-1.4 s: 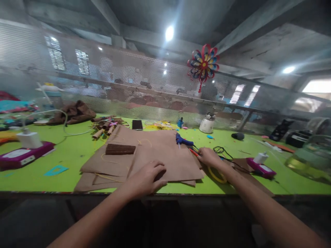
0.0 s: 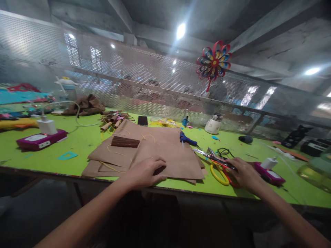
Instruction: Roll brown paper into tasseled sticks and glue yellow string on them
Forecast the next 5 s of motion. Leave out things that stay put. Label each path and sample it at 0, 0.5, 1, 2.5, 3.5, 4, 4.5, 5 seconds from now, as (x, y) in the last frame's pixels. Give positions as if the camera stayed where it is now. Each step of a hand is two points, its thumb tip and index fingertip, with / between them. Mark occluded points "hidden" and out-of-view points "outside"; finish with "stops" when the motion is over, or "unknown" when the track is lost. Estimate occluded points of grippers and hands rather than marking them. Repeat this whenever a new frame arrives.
red and black utility knife: (217, 161) (218, 164) (219, 163) (226, 189) (229, 196) (229, 197) (231, 202) (226, 202)
left hand: (166, 177)/(168, 169) (166, 177)/(168, 169) (166, 177)/(168, 169) (187, 169)/(186, 166) (188, 165)/(190, 161) (187, 168)/(188, 165) stops
right hand: (228, 167)/(224, 162) (229, 169)/(225, 165) (228, 168)/(225, 164) (238, 197)/(221, 182) (239, 205)/(228, 190) (240, 206)/(228, 192) (244, 214)/(232, 198) (240, 213)/(228, 198)

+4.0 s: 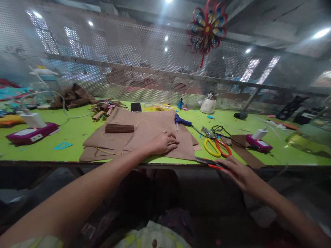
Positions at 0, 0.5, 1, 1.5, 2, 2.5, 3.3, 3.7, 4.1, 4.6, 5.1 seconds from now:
folded brown paper sheet: (160, 141) (161, 141) (160, 142) (160, 141) (160, 141) (168, 148) (170, 149) (168, 150) (169, 151) (170, 151) (167, 151)
red and black utility knife: (213, 165) (214, 168) (211, 168) (202, 165) (199, 166) (212, 169) (206, 174) (195, 173) (190, 175) (180, 174) (180, 176)
left hand: (178, 146)/(180, 143) (178, 146)/(180, 144) (178, 146)/(180, 144) (177, 146)/(179, 144) (177, 146)/(179, 144) (184, 149)/(180, 151) (172, 152)/(175, 149) (172, 152)/(175, 151) (172, 153)/(175, 151) (172, 152)/(173, 150) (155, 151)/(156, 152)
right hand: (225, 172)/(216, 162) (228, 177)/(219, 166) (224, 177)/(215, 166) (214, 173)/(206, 163) (212, 175)/(204, 165) (225, 177)/(216, 167) (222, 183)/(211, 172) (210, 182)/(201, 171) (205, 182)/(197, 172) (194, 183)/(186, 172) (194, 183)/(186, 173)

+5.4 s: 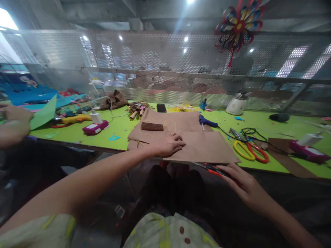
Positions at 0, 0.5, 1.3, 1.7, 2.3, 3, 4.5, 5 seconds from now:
red and black utility knife: (212, 170) (203, 168) (189, 170) (196, 188) (226, 136) (234, 138) stops
left hand: (183, 148)/(186, 146) (183, 149)/(186, 146) (183, 149)/(187, 146) (183, 150)/(187, 146) (197, 164)/(187, 150) (192, 165)/(189, 152) (188, 147)/(195, 141) (187, 151)/(195, 144)
right hand: (225, 178)/(216, 168) (216, 176)/(207, 168) (201, 175)/(192, 168) (219, 191)/(207, 180) (232, 137)/(234, 135) (230, 155)/(220, 159) (230, 144)/(229, 138) (225, 154)/(225, 150)

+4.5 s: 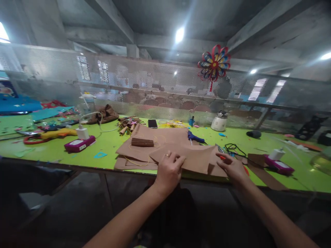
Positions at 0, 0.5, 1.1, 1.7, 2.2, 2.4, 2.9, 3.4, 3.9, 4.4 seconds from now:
folded brown paper sheet: (187, 159) (190, 162) (191, 170) (193, 207) (183, 210) (184, 205) (187, 199) (187, 199) (186, 200) (185, 202)
left hand: (178, 165)/(185, 159) (178, 169)/(185, 162) (173, 181)/(183, 175) (158, 206)/(167, 190) (172, 182)/(178, 182) (171, 183)/(177, 182) (172, 182)/(178, 183) (172, 185)/(175, 190) stops
right hand: (217, 161)/(216, 155) (213, 171)/(213, 168) (212, 196)/(212, 185) (214, 208)/(205, 198) (211, 235)/(204, 218) (224, 202)/(220, 186) (205, 169)/(201, 162) (205, 169)/(201, 162) (203, 169)/(200, 164) (203, 169)/(197, 164)

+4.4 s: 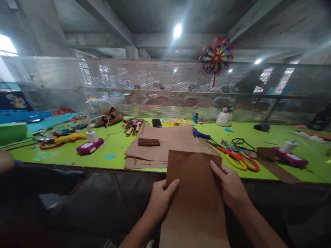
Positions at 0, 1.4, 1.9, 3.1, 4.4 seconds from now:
folded brown paper sheet: (195, 196) (193, 196) (196, 195) (191, 181) (190, 168)
left hand: (180, 181)/(184, 185) (176, 165)/(178, 165) (178, 168)/(179, 171) (167, 188)/(171, 178) (172, 180)/(174, 186)
right hand: (211, 163)/(205, 159) (217, 189)/(214, 171) (215, 192)/(200, 190) unknown

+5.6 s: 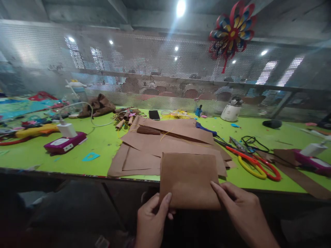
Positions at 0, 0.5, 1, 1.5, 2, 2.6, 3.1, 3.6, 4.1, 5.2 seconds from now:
folded brown paper sheet: (189, 180) (191, 183) (189, 186) (193, 197) (194, 199) (194, 207) (192, 232) (192, 247) outside (181, 195)
left hand: (171, 195)/(173, 209) (171, 198)/(173, 213) (169, 203)/(170, 220) (170, 209)/(172, 226) (169, 209)/(171, 228) (169, 207)/(164, 198) (176, 196)/(179, 186) (193, 204)/(186, 206) (191, 212)/(187, 215) (188, 164)/(181, 169)
right hand: (214, 187)/(217, 197) (223, 198)/(222, 203) (223, 200)/(225, 196) (214, 201)/(207, 192) (214, 200)/(207, 193) (215, 209)/(207, 200) (217, 234)/(207, 218) (219, 240)/(206, 227) (218, 244)/(204, 234) (226, 174)/(217, 176)

